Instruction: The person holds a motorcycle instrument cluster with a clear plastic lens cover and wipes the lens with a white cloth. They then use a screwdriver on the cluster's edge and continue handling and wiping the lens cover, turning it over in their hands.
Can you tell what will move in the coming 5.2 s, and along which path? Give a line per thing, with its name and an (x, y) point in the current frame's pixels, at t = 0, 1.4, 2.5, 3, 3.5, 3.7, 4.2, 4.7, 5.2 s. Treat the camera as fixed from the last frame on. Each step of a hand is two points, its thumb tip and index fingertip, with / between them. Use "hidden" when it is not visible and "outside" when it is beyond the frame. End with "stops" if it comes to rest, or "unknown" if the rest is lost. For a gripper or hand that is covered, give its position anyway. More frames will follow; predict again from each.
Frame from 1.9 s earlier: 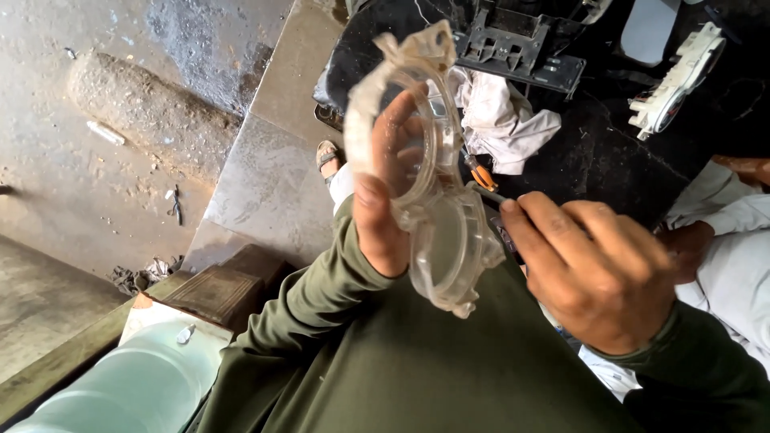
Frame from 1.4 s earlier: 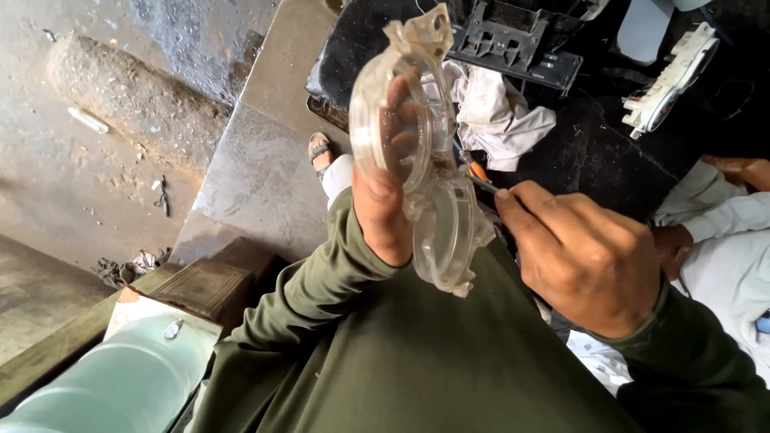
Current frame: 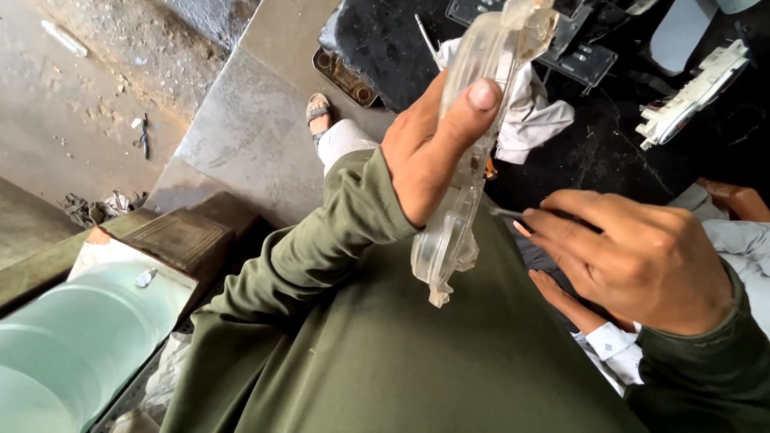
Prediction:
clear plastic twin-lens cover: (472, 154) (499, 167) (485, 162) (478, 147) (507, 149) (527, 186) (571, 236) (566, 192) (481, 97)
black-handled screwdriver: (547, 218) (502, 225) (524, 230) (606, 261) (531, 305) (502, 281) (523, 265) (529, 264) (535, 263)
left hand: (485, 75)/(496, 65) (542, 107)/(516, 139) (481, 100)/(514, 103) (383, 76)/(529, 68) (381, 131)/(548, 71) (451, 211)/(565, 136) (433, 263)/(625, 163) (431, 229)/(629, 129) (385, 44)/(503, 7)
right hand: (544, 243)/(533, 217) (523, 244)/(499, 220) (535, 242)/(510, 226) (564, 301)/(557, 268) (519, 331)/(524, 294) (520, 313)/(508, 281) (498, 305)/(500, 261) (490, 297)/(489, 267) (532, 288)/(547, 270)

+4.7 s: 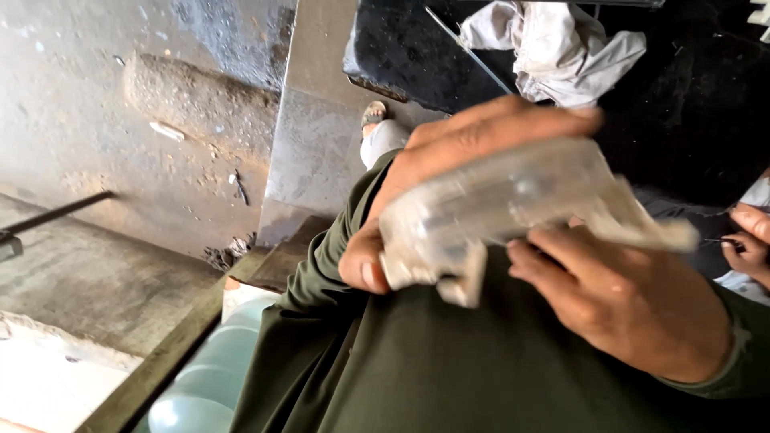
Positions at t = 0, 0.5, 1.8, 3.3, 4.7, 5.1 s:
clear plastic twin-lens cover: (505, 210) (443, 101) (478, 133) (455, 158) (455, 65) (485, 80)
black-handled screwdriver: (560, 247) (562, 247) (737, 292) (595, 237) (612, 194) (605, 179)
left hand: (383, 282)/(559, 121) (323, 101)/(438, 1) (367, 83)/(500, 41) (326, 99)/(496, 89) (381, 65)/(549, 61) (422, 68)/(556, 86)
right hand: (530, 289)/(522, 257) (566, 275)/(577, 253) (757, 310)/(743, 286) (570, 284)/(557, 244) (596, 212)/(640, 186) (609, 198)/(631, 185)

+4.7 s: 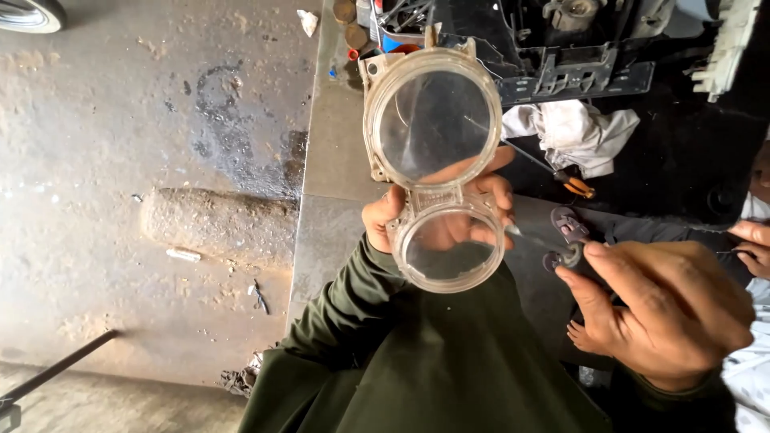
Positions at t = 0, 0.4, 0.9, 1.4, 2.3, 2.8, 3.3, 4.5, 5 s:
clear plastic twin-lens cover: (436, 178) (459, 184) (490, 200) (492, 213) (510, 229) (512, 246) (510, 232) (519, 250) (449, 229)
black-handled screwdriver: (577, 255) (568, 245) (553, 243) (549, 252) (557, 256) (546, 260) (598, 259) (553, 288) (757, 214)
left hand: (382, 190)/(504, 163) (412, 185)/(513, 178) (454, 191)/(524, 216) (472, 194)/(529, 239) (505, 207)/(556, 238) (517, 226)/(551, 274) (502, 201)/(555, 255) (504, 224)/(540, 290) (377, 188)/(503, 261)
right hand: (570, 270)/(596, 247) (576, 258)/(588, 248) (585, 274)/(566, 264) (569, 295)/(584, 284) (574, 302)/(587, 280) (570, 299)/(554, 279) (650, 273)/(635, 267) (571, 333)/(556, 312) (731, 223)/(741, 200)

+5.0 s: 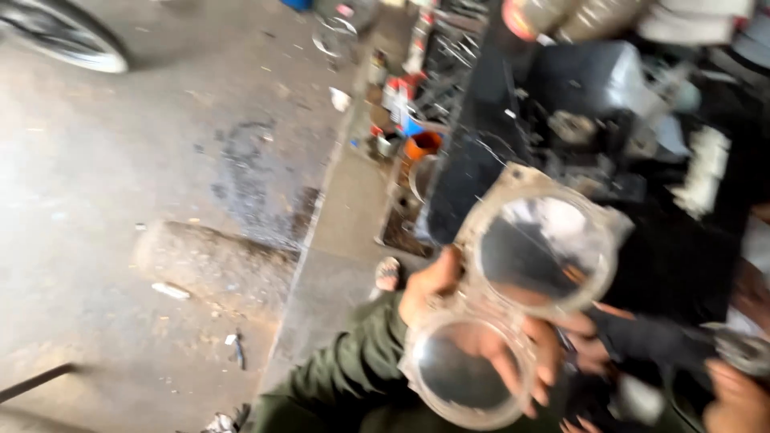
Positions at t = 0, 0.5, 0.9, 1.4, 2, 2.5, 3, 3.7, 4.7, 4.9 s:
clear plastic twin-lens cover: (508, 298) (480, 287) (493, 288) (499, 296) (501, 290) (509, 294) (489, 292) (493, 289) (508, 286) (497, 258)
black-handled screwdriver: (744, 351) (665, 387) (585, 370) (591, 358) (592, 352) (596, 360) (583, 368) (556, 376) (581, 376) (589, 341)
left hand: (450, 251)/(551, 337) (431, 241)/(556, 319) (431, 243)/(562, 300) (450, 273)/(559, 318) (453, 253)/(563, 322) (468, 263)/(561, 314) (439, 254)/(550, 325) (448, 257)/(544, 319) (479, 253)/(548, 299) (469, 230)/(550, 266)
right hand: (720, 356)/(729, 335) (663, 400)/(707, 378) (606, 417)/(613, 379) outside/(604, 371) (600, 429)/(599, 373) (606, 432)/(603, 378) (588, 426)/(594, 387) outside/(565, 403) outside/(597, 394) (605, 372)/(607, 352)

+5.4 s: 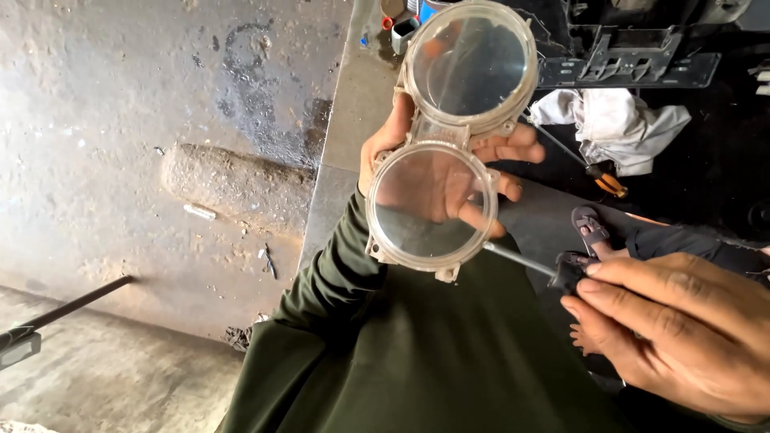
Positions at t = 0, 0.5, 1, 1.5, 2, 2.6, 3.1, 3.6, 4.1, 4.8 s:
clear plastic twin-lens cover: (448, 135) (444, 140) (449, 142) (454, 137) (444, 122) (432, 113) (422, 108) (416, 105) (435, 110) (413, 110)
black-handled screwdriver: (568, 278) (572, 260) (584, 249) (582, 245) (573, 239) (563, 241) (554, 246) (522, 266) (584, 261) (557, 249)
left hand: (396, 90)/(515, 129) (391, 91)/(523, 145) (397, 92)/(531, 153) (400, 89)/(528, 144) (394, 81)/(510, 118) (380, 82)/(484, 92) (371, 87)/(465, 79) (373, 95)/(451, 68) (378, 86)/(488, 83) (382, 108)/(450, 70)
right hand: (573, 308)/(594, 277) (577, 299)/(601, 265) (588, 283)/(614, 252) (580, 287)/(600, 259) (563, 279)/(586, 255) (554, 270)/(570, 252) (544, 268)/(559, 256) (516, 289)/(538, 274) (582, 279)/(610, 267) (550, 260)/(570, 248)

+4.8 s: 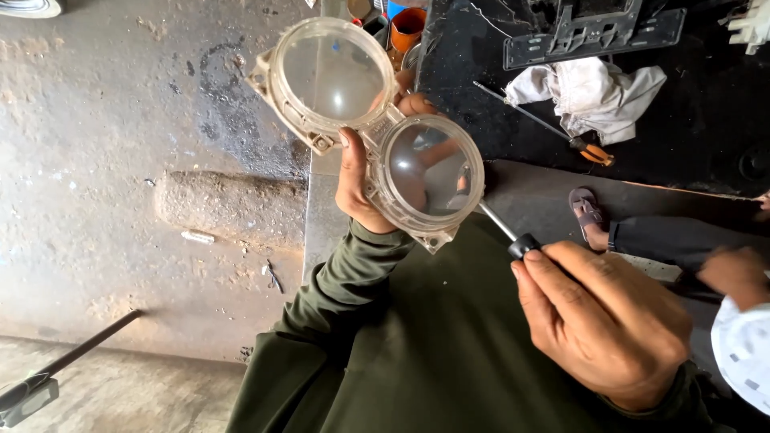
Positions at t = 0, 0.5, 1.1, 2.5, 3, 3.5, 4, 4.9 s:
clear plastic twin-lens cover: (371, 126) (361, 135) (365, 139) (352, 137) (351, 138) (346, 138) (359, 131) (384, 123)
black-handled screwdriver: (525, 249) (508, 257) (495, 285) (523, 271) (524, 269) (518, 265) (513, 286) (498, 267)
left hand: (337, 131)/(403, 82) (351, 153)/(378, 82) (362, 162)/(371, 82) (312, 155)/(370, 80) (314, 157)/(368, 79) (312, 156)/(364, 79) (325, 149)/(381, 91) (358, 134)/(407, 93)
right hand: (520, 260)/(536, 248) (504, 268)/(519, 255) (498, 296)/(515, 282) (524, 282)/(545, 267) (523, 295)/(542, 272) (522, 277)/(542, 259) (516, 303)/(531, 296) (513, 281)/(502, 270)

